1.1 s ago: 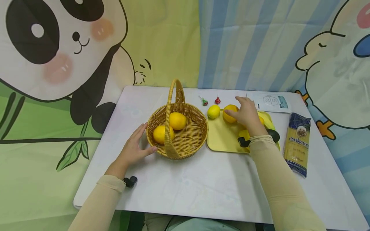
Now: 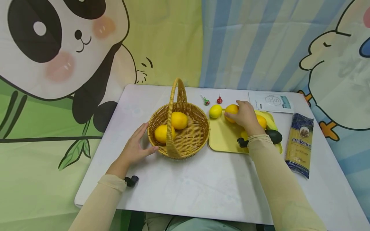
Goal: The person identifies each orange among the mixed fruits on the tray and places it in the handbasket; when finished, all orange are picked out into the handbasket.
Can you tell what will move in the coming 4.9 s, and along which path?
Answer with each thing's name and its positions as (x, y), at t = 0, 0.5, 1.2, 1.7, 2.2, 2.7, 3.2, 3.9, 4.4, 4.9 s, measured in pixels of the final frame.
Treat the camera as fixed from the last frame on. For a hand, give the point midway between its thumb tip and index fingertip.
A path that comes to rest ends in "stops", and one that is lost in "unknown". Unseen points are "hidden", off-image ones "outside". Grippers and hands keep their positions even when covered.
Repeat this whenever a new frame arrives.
orange: (232, 113) (232, 113) (232, 112) (233, 112) (231, 111) (229, 110) (226, 108) (216, 102) (204, 102) (193, 107)
right hand: (231, 107) (230, 109) (230, 110) (230, 109) (228, 108) (225, 105) (222, 104) (212, 99) (199, 100) (188, 106)

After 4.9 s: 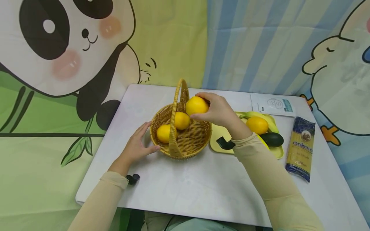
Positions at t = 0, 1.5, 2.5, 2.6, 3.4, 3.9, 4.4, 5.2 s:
orange: (197, 107) (179, 128) (177, 135) (177, 136) (179, 140) (184, 141) stops
right hand: (191, 106) (175, 129) (176, 139) (176, 139) (176, 143) (176, 131) (184, 117) (201, 106)

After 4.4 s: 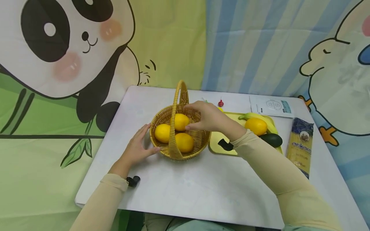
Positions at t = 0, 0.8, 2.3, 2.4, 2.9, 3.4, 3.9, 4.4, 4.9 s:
right hand: (183, 118) (200, 107) (246, 94) (247, 96) (251, 101) (253, 109) (253, 116) (252, 121) (252, 123)

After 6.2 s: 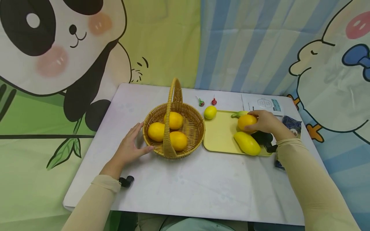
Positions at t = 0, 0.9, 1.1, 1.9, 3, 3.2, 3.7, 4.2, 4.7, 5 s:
orange: (247, 123) (239, 118) (236, 117) (224, 111) (204, 105) (200, 105) (192, 110) (186, 116) (186, 121) (186, 124)
right hand: (245, 121) (236, 117) (233, 116) (220, 109) (201, 105) (197, 104) (189, 108) (183, 115) (182, 121) (182, 124)

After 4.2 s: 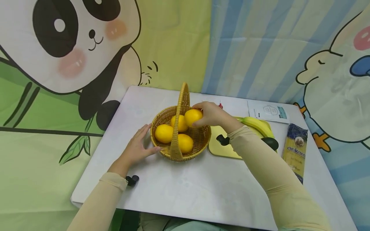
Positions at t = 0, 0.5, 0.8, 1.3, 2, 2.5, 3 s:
orange: (194, 119) (193, 124) (193, 127) (191, 131) (195, 132) stops
right hand: (190, 118) (190, 124) (189, 127) (187, 131) (186, 124) (189, 113) (206, 107)

